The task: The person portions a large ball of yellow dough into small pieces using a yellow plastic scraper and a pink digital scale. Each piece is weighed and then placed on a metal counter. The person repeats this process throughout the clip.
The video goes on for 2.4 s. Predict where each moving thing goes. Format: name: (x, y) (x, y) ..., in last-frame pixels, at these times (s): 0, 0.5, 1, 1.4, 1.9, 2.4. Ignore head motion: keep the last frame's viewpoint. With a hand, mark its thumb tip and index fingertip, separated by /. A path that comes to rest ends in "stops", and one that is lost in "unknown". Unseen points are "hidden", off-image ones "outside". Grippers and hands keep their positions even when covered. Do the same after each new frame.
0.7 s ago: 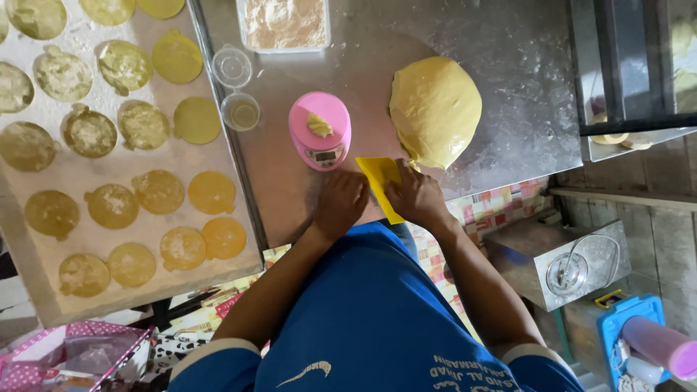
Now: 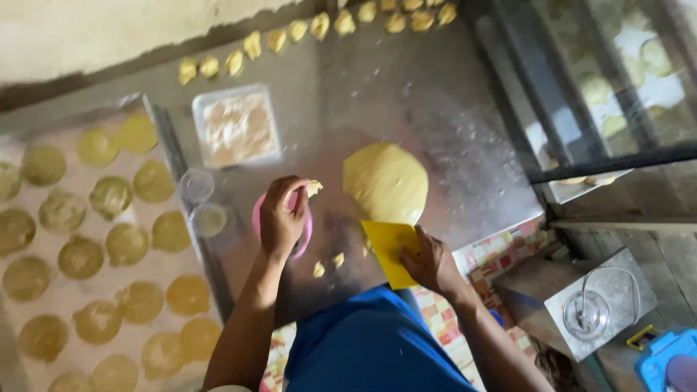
yellow plastic scraper: (393, 252) (495, 236) (487, 208) (456, 197) (361, 200) (335, 182)
small yellow dough piece: (314, 187) (394, 42) (392, 34) (376, 33) stops
left hand: (303, 188)/(307, 184) (389, 37)/(396, 35) (403, 48)/(390, 31) (379, 64)/(367, 42) (346, 210)/(343, 191) (346, 224)/(339, 224)
right hand: (401, 251)/(416, 225) (505, 233)/(514, 230) (498, 205)/(511, 190) (467, 196)/(474, 180) (365, 192)/(356, 169) (339, 184)/(334, 164)

